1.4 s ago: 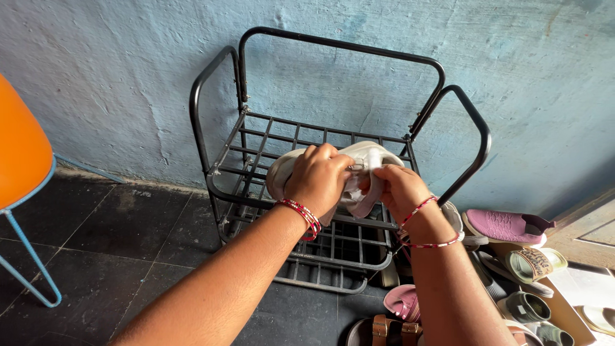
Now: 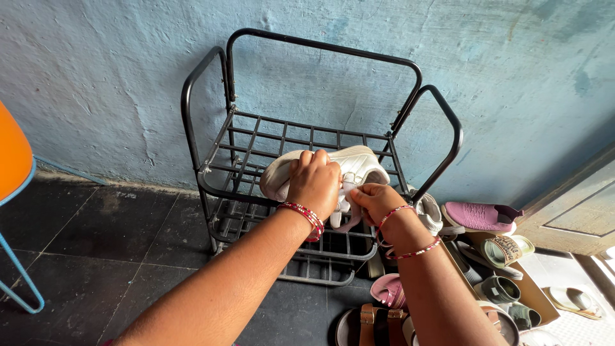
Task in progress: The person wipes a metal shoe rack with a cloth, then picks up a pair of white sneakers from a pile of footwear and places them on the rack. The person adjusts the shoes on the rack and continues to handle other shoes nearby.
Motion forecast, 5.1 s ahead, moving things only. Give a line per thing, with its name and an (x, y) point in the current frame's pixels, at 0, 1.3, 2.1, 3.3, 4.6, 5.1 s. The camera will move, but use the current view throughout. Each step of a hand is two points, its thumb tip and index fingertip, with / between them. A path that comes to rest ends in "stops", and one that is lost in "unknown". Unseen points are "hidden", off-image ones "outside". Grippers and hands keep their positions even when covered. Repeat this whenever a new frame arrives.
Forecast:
white sneaker with velcro straps: (336, 175) (328, 169) (325, 170) (324, 169) (316, 166) (315, 167)
left hand: (336, 183)/(339, 182) (328, 176)/(338, 169) (324, 173)/(340, 166) (322, 167)/(341, 158) (323, 157)/(324, 144) (315, 140)/(310, 137)
right hand: (352, 190)/(349, 198) (354, 162)/(358, 161) (359, 149)/(363, 146) (365, 138)/(368, 136) (330, 162)/(330, 147) (320, 170)/(335, 155)

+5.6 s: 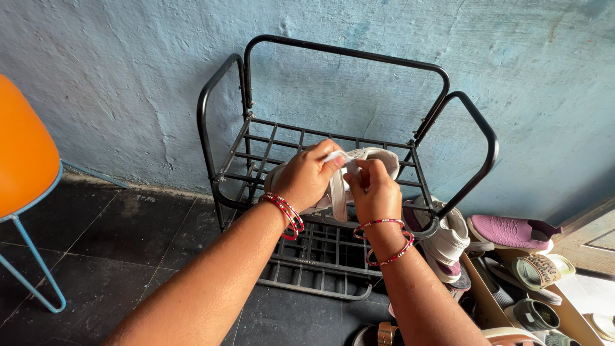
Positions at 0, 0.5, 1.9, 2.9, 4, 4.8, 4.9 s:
white sneaker with velcro straps: (335, 177) (334, 174) (333, 171) (317, 177) (321, 185) (320, 170) (320, 171)
left hand: (343, 157)/(338, 156) (340, 175)/(350, 162) (335, 178)/(327, 149) (307, 161)/(322, 148) (311, 176)/(300, 166) (307, 163)/(300, 151) (311, 166)/(306, 154)
right hand: (347, 176)/(359, 165) (366, 161)/(357, 164) (350, 182)/(365, 170) (331, 185)/(325, 173) (345, 181)/(346, 168) (330, 193)/(333, 184) (329, 194)/(331, 186)

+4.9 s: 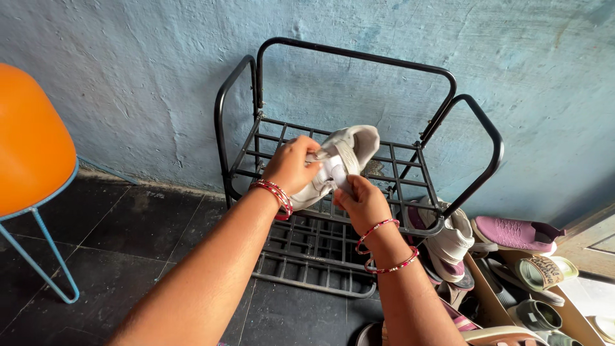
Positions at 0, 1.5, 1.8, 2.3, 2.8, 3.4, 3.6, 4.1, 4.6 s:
left hand: (320, 164)/(315, 152) (331, 165)/(329, 166) (332, 166)/(329, 166) (325, 167)/(322, 166) (327, 169)/(338, 151) (315, 162)/(337, 140) (317, 160)/(346, 143) (321, 170)/(346, 171) (316, 169)/(316, 155)
right hand: (337, 190)/(338, 183) (344, 182)/(340, 185) (338, 180)/(343, 178) (341, 185)/(349, 173) (340, 184)/(344, 177) (340, 189)/(341, 177) (334, 195)/(337, 169) (368, 163)/(356, 167) (347, 189)/(349, 187)

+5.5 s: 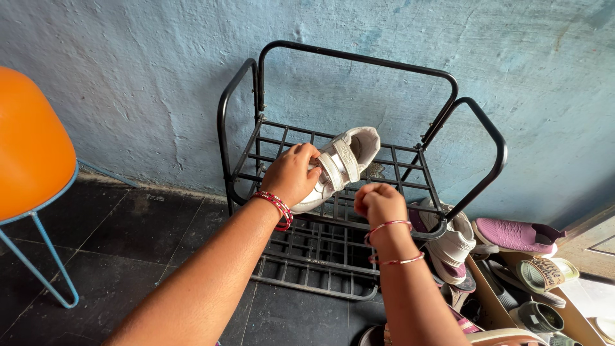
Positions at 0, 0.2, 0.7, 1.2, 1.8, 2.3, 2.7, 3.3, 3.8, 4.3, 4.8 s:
white sneaker with velcro straps: (332, 169) (334, 175) (340, 177) (341, 177) (348, 179) (347, 181) (346, 180) (347, 180) (348, 182) (346, 171) (345, 175)
left hand: (319, 170)/(315, 156) (322, 174)/(321, 160) (330, 170)/(323, 171) (339, 187)/(328, 182) (342, 192)/(329, 192) (333, 205)/(339, 155) (326, 194)/(337, 159) (324, 191)/(338, 158) (321, 196)/(342, 159) (326, 179)/(297, 124) (302, 163)/(283, 142)
right hand: (364, 196)/(360, 189) (372, 180)/(372, 170) (357, 187)/(358, 187) (363, 187)/(356, 185) (366, 186)/(364, 179) (369, 179)/(368, 182) (387, 165)/(381, 171) (365, 193)/(367, 194) (360, 180)/(362, 190) (377, 166)/(369, 172) (376, 210)/(373, 191)

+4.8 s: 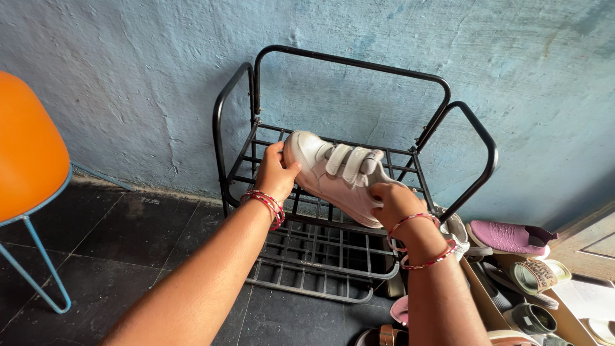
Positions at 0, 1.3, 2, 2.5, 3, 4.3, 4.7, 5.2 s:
white sneaker with velcro straps: (342, 178) (324, 168) (276, 139) (265, 143) (270, 143) stops
left hand: (300, 165)/(281, 144) (313, 187)/(314, 158) (269, 162)/(259, 147) (262, 167)/(253, 150) (332, 219)/(319, 202) (324, 219)/(301, 205) (323, 220)/(300, 185) (326, 220)/(299, 184)
right hand: (373, 212)/(370, 193) (334, 205)/(345, 178) (328, 220)/(334, 193) (329, 223)/(329, 203) (346, 226)/(372, 199) (339, 225)/(345, 218) (320, 236)/(333, 200) (333, 229)/(356, 196)

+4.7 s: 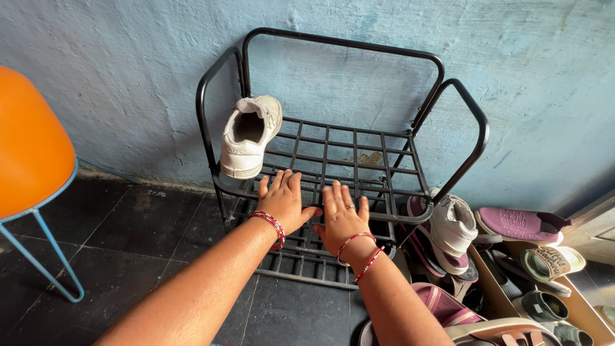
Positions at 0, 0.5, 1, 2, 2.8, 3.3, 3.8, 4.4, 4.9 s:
white sneaker with velcro straps: (251, 136) (251, 136) (251, 136) (334, 153) (335, 169) stops
left hand: (319, 211)/(295, 175) (322, 210)/(294, 174) (275, 150)/(264, 130) (273, 161)/(276, 160) (331, 178)/(312, 173) (325, 191)/(313, 186) (326, 191)/(309, 196) (324, 199)/(311, 195) (325, 206)/(311, 197)
right hand: (317, 227)/(330, 189) (331, 219)/(355, 184) (339, 213)/(356, 186) (374, 182)/(381, 173) (362, 183)/(361, 156) (351, 189)/(351, 159) (357, 182)/(359, 177) (343, 192)/(338, 166) (341, 193)/(339, 176)

